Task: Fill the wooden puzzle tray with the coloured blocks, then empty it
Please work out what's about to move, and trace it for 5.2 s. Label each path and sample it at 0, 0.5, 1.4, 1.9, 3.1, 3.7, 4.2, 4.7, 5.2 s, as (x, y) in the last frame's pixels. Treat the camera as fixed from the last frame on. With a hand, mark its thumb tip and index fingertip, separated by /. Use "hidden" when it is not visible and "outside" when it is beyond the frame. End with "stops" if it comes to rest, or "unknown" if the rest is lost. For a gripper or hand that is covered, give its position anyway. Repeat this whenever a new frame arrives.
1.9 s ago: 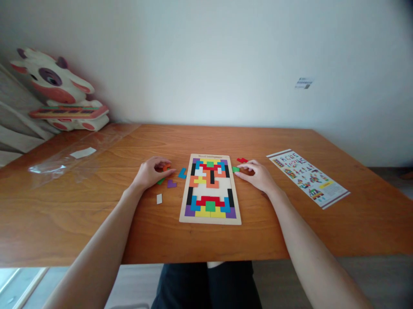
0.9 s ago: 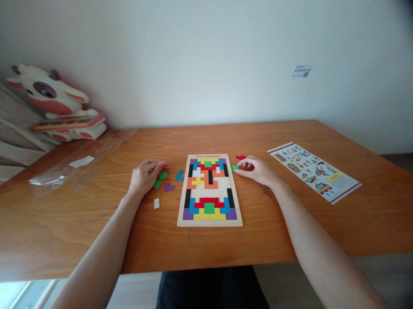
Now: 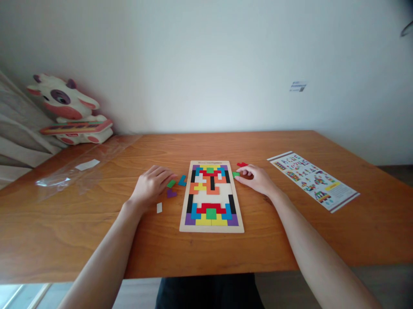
blue L-shaped block: (183, 181) (183, 181) (180, 182) (178, 181) (210, 172) (218, 173) (192, 159) (159, 151) (199, 167)
red Z-shaped block: (242, 164) (242, 164) (242, 164) (242, 164) (242, 164) (242, 164) (242, 164) (242, 170) (227, 180)
orange T-shaped block: (170, 178) (173, 183) (172, 185) (171, 185) (165, 194) stops
left hand: (174, 177)/(174, 179) (180, 187)/(183, 177) (184, 185)/(184, 178) (184, 186)/(183, 180) (212, 174)/(212, 172) (219, 181)/(214, 182) (195, 164)/(188, 168) (160, 155)/(159, 156) (198, 172)/(194, 172)
right hand: (236, 177)/(237, 173) (236, 177)/(237, 174) (236, 177)/(237, 174) (219, 196)/(220, 188) (240, 161)/(239, 164) (219, 181)/(216, 181) (243, 167)/(238, 163) (241, 171)/(243, 164) (227, 180)/(223, 179)

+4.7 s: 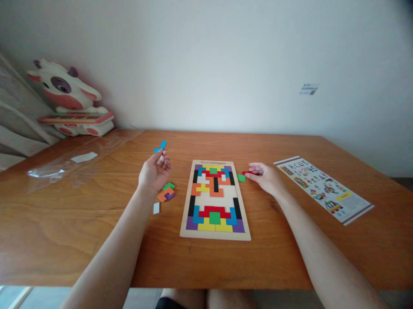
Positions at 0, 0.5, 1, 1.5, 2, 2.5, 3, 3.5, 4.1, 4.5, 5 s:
blue L-shaped block: (161, 147) (202, 167) (220, 202) (219, 201) (219, 201) (219, 201) (219, 201) (220, 200) (220, 182) (193, 152) (184, 164)
red Z-shaped block: (247, 173) (232, 183) (227, 186) stops
left hand: (162, 151)/(161, 152) (201, 171)/(197, 172) (212, 205)/(219, 202) (213, 204)/(213, 203) (213, 205)/(211, 204) (213, 204)/(212, 203) (212, 204)/(217, 202) (213, 204)/(217, 202) (216, 186)/(209, 188) (192, 157)/(188, 163) (184, 164)/(179, 171)
right hand: (246, 173)/(248, 166) (232, 182)/(228, 181) (232, 185)/(224, 187) (229, 188)/(224, 191) (232, 187)/(220, 182) (229, 193)/(223, 190) (229, 192)/(223, 190) (230, 192)/(221, 186) (244, 166)/(240, 165) (228, 178)/(224, 175) (232, 175)/(229, 175)

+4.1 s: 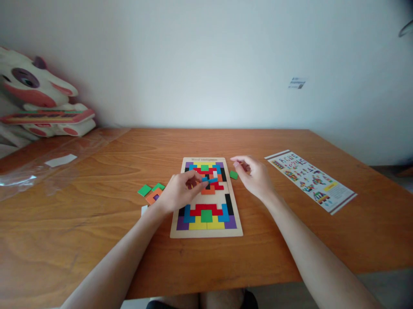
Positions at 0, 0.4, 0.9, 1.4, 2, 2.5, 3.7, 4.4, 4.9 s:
blue L-shaped block: (210, 180) (180, 150) (172, 164) (163, 176) stops
small purple corner block: (156, 197) (156, 197) (156, 197) (156, 197) (159, 201) (172, 181) (233, 163) (226, 173) (224, 184)
orange T-shaped block: (152, 196) (152, 196) (152, 196) (152, 196) (161, 196) (168, 179) (192, 178) (194, 182) (203, 189)
green square block: (159, 187) (159, 187) (159, 187) (159, 187) (168, 186) hidden hidden (169, 185) (169, 185)
left hand: (206, 184)/(200, 187) (179, 155)/(176, 162) (172, 163)/(168, 171) (165, 189)/(151, 187) (154, 203)/(160, 199) (173, 184)/(174, 185) (195, 164)/(195, 174) (200, 169)/(200, 174) (214, 188)/(215, 191)
right hand: (235, 163)/(231, 161) (219, 176)/(215, 173) (222, 173)/(220, 173) (229, 167)/(227, 167) (231, 167)/(228, 168) (229, 167)/(226, 169) (228, 168)/(237, 172) (226, 173)/(223, 169) (224, 183)/(222, 182)

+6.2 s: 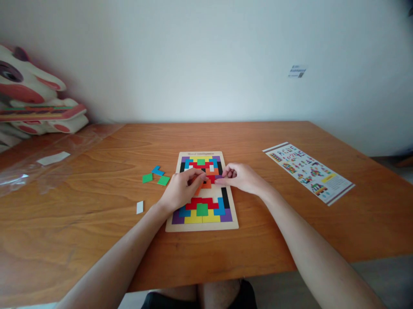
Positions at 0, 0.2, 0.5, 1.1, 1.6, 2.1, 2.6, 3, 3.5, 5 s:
orange T-shaped block: (193, 182) (193, 180) (183, 171) (182, 165) (191, 187) (184, 170) (159, 158) (165, 163) (173, 164) (206, 171)
left hand: (207, 176)/(206, 179) (200, 165)/(199, 170) (186, 156)/(187, 165) (189, 163)/(188, 161) (199, 183)/(205, 181) (192, 166)/(191, 162) (158, 148)/(158, 153) (164, 152)/(164, 157) (172, 157)/(171, 160) (188, 161)/(190, 166)
right hand: (215, 182)/(224, 178) (224, 163)/(228, 169) (230, 162)/(232, 163) (228, 165)/(232, 163) (230, 164)/(231, 163) (233, 162)/(232, 163) (234, 162)/(237, 152) (230, 165)/(231, 161) (229, 162)/(226, 162) (214, 171)/(212, 171)

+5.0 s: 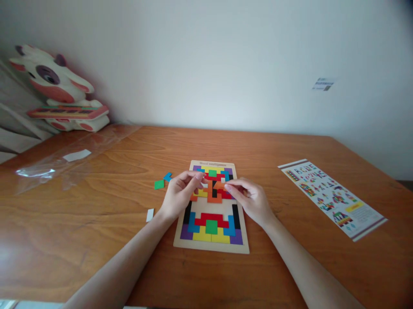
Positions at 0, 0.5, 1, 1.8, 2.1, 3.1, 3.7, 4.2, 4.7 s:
blue L-shaped block: (168, 177) (168, 177) (168, 177) (173, 179) (175, 173) (206, 211) (206, 210) stops
orange T-shaped block: (219, 185) (224, 182) (235, 175) (240, 173) (240, 172) (237, 173) (232, 179) (229, 183) (237, 179)
left hand: (203, 176)/(203, 180) (189, 167)/(189, 168) (171, 188)/(169, 181) (170, 182)/(174, 179) (173, 180)/(178, 172) (202, 208)/(204, 210) (203, 208)/(204, 208) (193, 190)/(198, 187) (178, 184)/(180, 184)
right hand: (228, 187)/(225, 186) (230, 186)/(228, 183) (240, 176)/(238, 173) (243, 173)/(242, 170) (243, 171)/(242, 168) (241, 173)/(240, 171) (236, 176)/(234, 173) (233, 179)/(231, 174) (237, 176)/(238, 167)

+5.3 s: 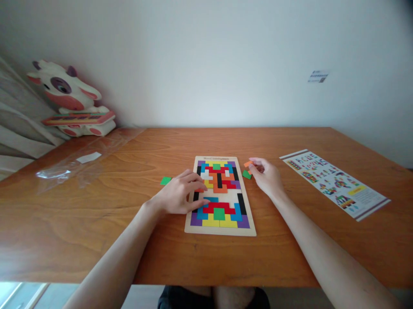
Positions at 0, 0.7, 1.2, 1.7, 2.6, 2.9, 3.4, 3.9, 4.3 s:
blue L-shaped block: (210, 200) (212, 199) (211, 195) (213, 194) (212, 195) (213, 196) (210, 186) (168, 168) (171, 168)
orange T-shaped block: (248, 164) (248, 165) (247, 166) (250, 164) (258, 172) (258, 172) (258, 172) hidden hidden
left hand: (206, 201)/(207, 193) (208, 200)/(210, 195) (209, 199)/(209, 193) (210, 196)/(205, 193) (208, 198)/(208, 190) (210, 198)/(209, 197) (207, 189)/(204, 189) (169, 169)/(166, 171) (162, 178)/(167, 177)
right hand: (249, 163)/(249, 160) (250, 166)/(248, 163) (250, 166)/(246, 163) (252, 165)/(250, 161) (247, 177)/(248, 174) (247, 177)/(249, 174) (246, 178)/(249, 174) (246, 176)/(247, 171) (247, 173)/(247, 167)

